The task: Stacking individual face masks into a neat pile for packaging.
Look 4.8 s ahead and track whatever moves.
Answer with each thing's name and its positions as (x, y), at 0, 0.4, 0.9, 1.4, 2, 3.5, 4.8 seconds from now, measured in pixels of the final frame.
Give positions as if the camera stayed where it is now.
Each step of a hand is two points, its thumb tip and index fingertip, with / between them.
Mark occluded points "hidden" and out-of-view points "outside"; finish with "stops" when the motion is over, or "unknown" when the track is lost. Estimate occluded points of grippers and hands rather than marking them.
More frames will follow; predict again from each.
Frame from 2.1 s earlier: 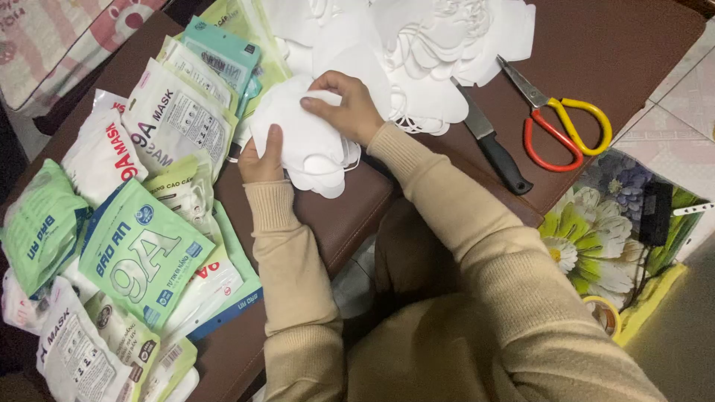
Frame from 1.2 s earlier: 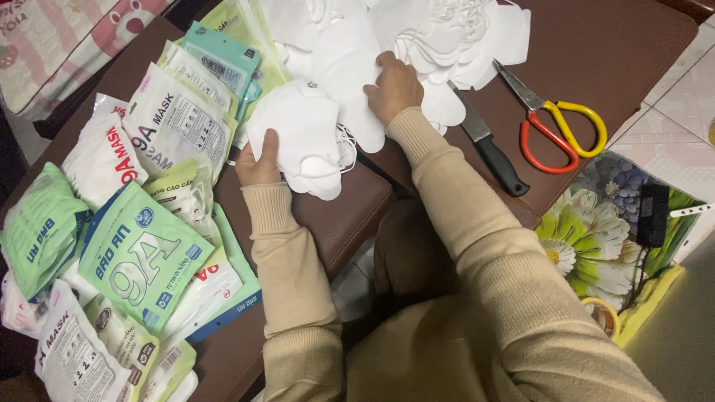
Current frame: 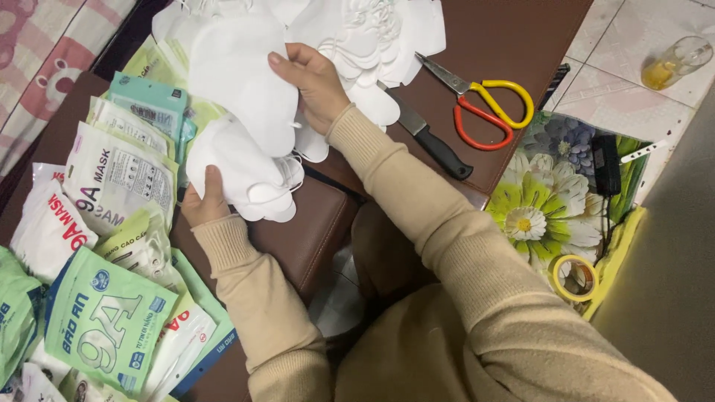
white face mask: (246, 78) (232, 149) (229, 151) (231, 151) (233, 151) hidden hidden
white face mask: hidden (274, 85) (274, 85) (273, 90) (276, 90) (231, 149) (239, 151)
left hand: (212, 167)/(207, 161) (186, 162)/(206, 155) (212, 168)/(206, 160) (213, 168)/(206, 160) (214, 168)/(207, 158) (201, 154)/(210, 154) (215, 159)/(211, 158)
right hand: (270, 59)/(276, 56) (243, 126)/(245, 118) (283, 110)/(295, 75) (289, 107)/(300, 88) (294, 110)/(308, 80) (239, 128)/(243, 122) (291, 112)/(302, 75)

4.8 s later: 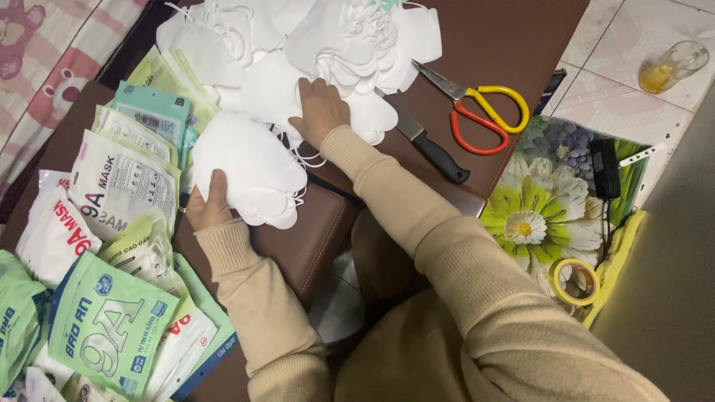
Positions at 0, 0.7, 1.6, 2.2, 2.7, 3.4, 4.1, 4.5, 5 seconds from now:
stack of white face masks: (246, 169) (249, 166) (200, 164) (183, 174) (213, 167) (216, 165) (230, 172) (222, 164) (179, 178)
white face mask: (271, 89) (277, 91) (186, 152) (163, 169) (197, 157) (202, 155) hidden hidden hidden
white face mask: hidden hidden hidden hidden (283, 98) (283, 101) (215, 126) (207, 143) hidden
left hand: (220, 164)/(215, 164) (222, 163)/(217, 164) (172, 170)/(170, 181) (143, 197)/(157, 180) (190, 184)/(183, 175) (193, 182)/(186, 170) (199, 173)/(178, 164) (178, 167)/(187, 159) (170, 185)/(88, 210)
right hand: (293, 119)/(304, 82) (293, 101)/(317, 60) (242, 134)/(243, 123) (270, 166)/(261, 149) (309, 87)/(313, 55) (302, 82)/(306, 82) (269, 90)/(267, 92) (258, 123)/(252, 121) (257, 123)/(257, 116)

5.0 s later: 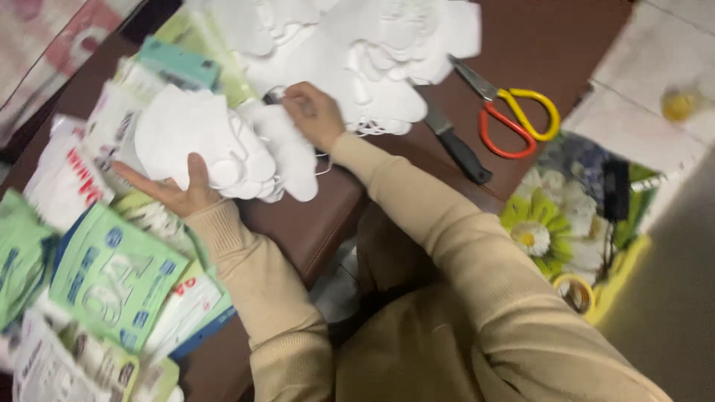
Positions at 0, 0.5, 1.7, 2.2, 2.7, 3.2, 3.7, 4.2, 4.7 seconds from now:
stack of white face masks: (203, 143) (156, 162) (173, 174) (174, 174) (166, 172) (224, 172) (229, 172) (229, 167) (168, 178)
white face mask: (284, 145) (262, 158) (174, 167) (176, 166) hidden hidden hidden hidden hidden
white face mask: hidden hidden (265, 177) (273, 173) (253, 127) (219, 165) (226, 166) (239, 129) hidden
left hand: (193, 148)/(110, 162) (151, 183)/(136, 177) (161, 184)/(151, 173) (153, 183)/(151, 169) (150, 182)/(147, 171) (194, 165)/(212, 171) (190, 160)/(215, 159) (189, 160)/(214, 155) (132, 198)/(136, 177)
right hand: (286, 98)/(287, 91) (255, 165)/(262, 111) (219, 109)/(217, 96) (262, 166)/(264, 130) (275, 71)/(274, 69) (244, 101)/(236, 92) (254, 107)/(248, 101) (270, 66)/(271, 63) (254, 127)/(262, 105)

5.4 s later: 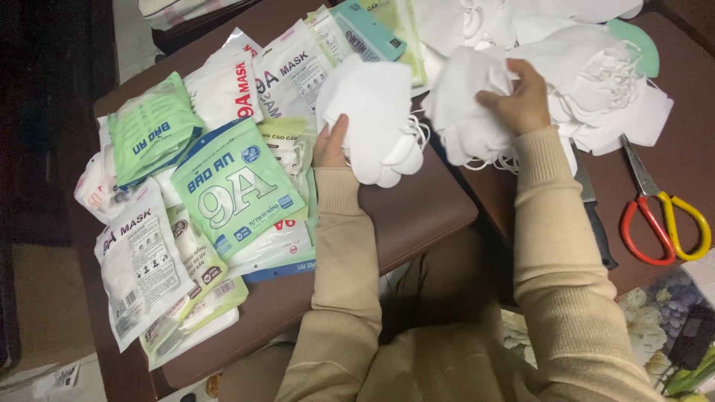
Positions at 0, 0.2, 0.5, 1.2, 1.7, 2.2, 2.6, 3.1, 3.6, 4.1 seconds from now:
stack of white face masks: (371, 121) (389, 123) (379, 117) (396, 110) (392, 112) (399, 124) (396, 125) (399, 124) (398, 119) (393, 126)
white face mask: (469, 103) (484, 103) (487, 84) (403, 89) (398, 90) (440, 63) (420, 84) (407, 90) (481, 47) (418, 122)
left hand: (344, 118)/(343, 109) (372, 118)/(370, 116) (367, 111)/(354, 112) (371, 86)/(353, 81) (367, 96)/(362, 91) (384, 106)/(378, 98) (373, 105)/(374, 100) (391, 114)/(373, 96) (381, 113)/(371, 99) (400, 119)/(387, 100)
right hand: (478, 96)/(496, 69) (490, 87)/(526, 61) (519, 48)/(523, 43) (431, 80)/(446, 44) (428, 81)/(452, 42) (484, 57)/(506, 17) (454, 71)/(470, 45) (432, 89)/(452, 38) (512, 25)/(520, 9) (419, 107)/(421, 96)

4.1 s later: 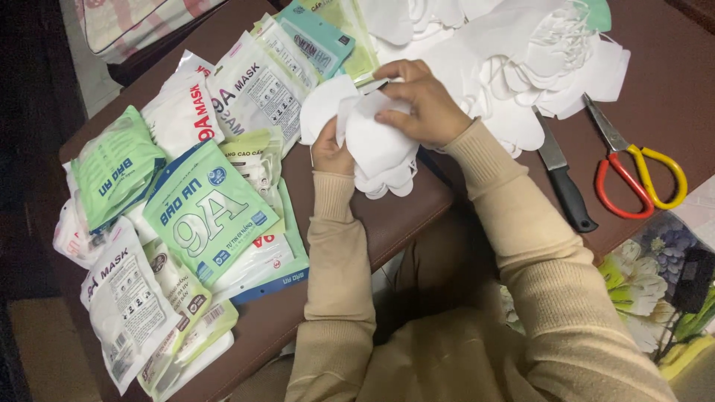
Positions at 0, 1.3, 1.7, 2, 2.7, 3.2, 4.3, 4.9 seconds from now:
stack of white face masks: (357, 136) (307, 112) (313, 117) (317, 120) (349, 133) (296, 116) (339, 136) (344, 123)
white face mask: hidden (366, 145) (373, 127) (420, 85) (349, 110) hidden hidden hidden
white face mask: hidden hidden hidden hidden hidden (351, 128) (377, 81) (343, 112)
left hand: (363, 129)/(348, 111) (282, 131)/(253, 121) (294, 134)/(288, 130) (298, 137)/(290, 128) (325, 123)/(325, 115) (258, 132)/(268, 119) (312, 124)/(316, 129) (315, 125)/(314, 124)
right hand: (377, 116)/(377, 104) (363, 125)/(381, 90) (367, 109)/(374, 98) (443, 55)/(442, 53) (373, 88)/(371, 83) (346, 155)/(359, 103) (397, 71)/(404, 63) (427, 95)/(445, 67)

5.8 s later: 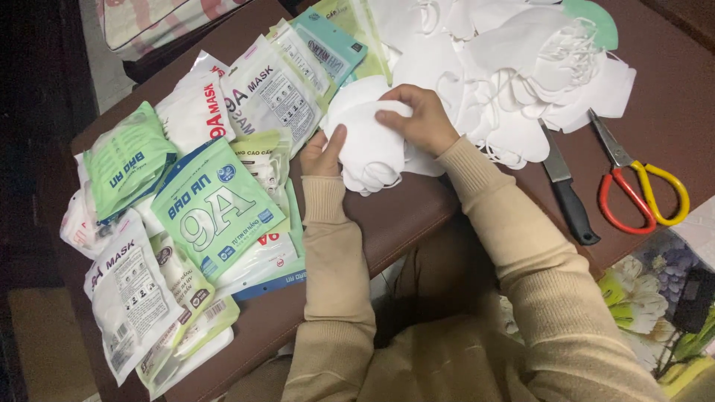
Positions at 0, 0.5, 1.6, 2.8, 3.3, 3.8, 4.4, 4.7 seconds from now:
stack of white face masks: (363, 140) (329, 121) (365, 135) (358, 135) stops
white face mask: (366, 132) (325, 115) hidden hidden hidden hidden hidden hidden
white face mask: (420, 161) (398, 151) (365, 126) hidden hidden hidden hidden hidden
white face mask: hidden (426, 69) (426, 69) (350, 114) (348, 113) (350, 116) hidden hidden
white face mask: hidden hidden hidden (438, 86) (427, 92) (410, 65) (359, 122) (358, 122)
left hand: (344, 122)/(343, 122) (298, 128)/(300, 128) (342, 131)/(341, 119) (343, 121)/(308, 112) (340, 131)/(341, 121) (341, 124)/(339, 118) (343, 125)/(340, 122) (342, 125)/(336, 118)
right hand: (378, 115)/(381, 101) (387, 141)/(394, 110) (396, 93)/(399, 81) (370, 112)/(379, 102) (440, 92)/(465, 61) (439, 55)/(451, 56) (433, 96)/(466, 64) (444, 90)/(450, 82)

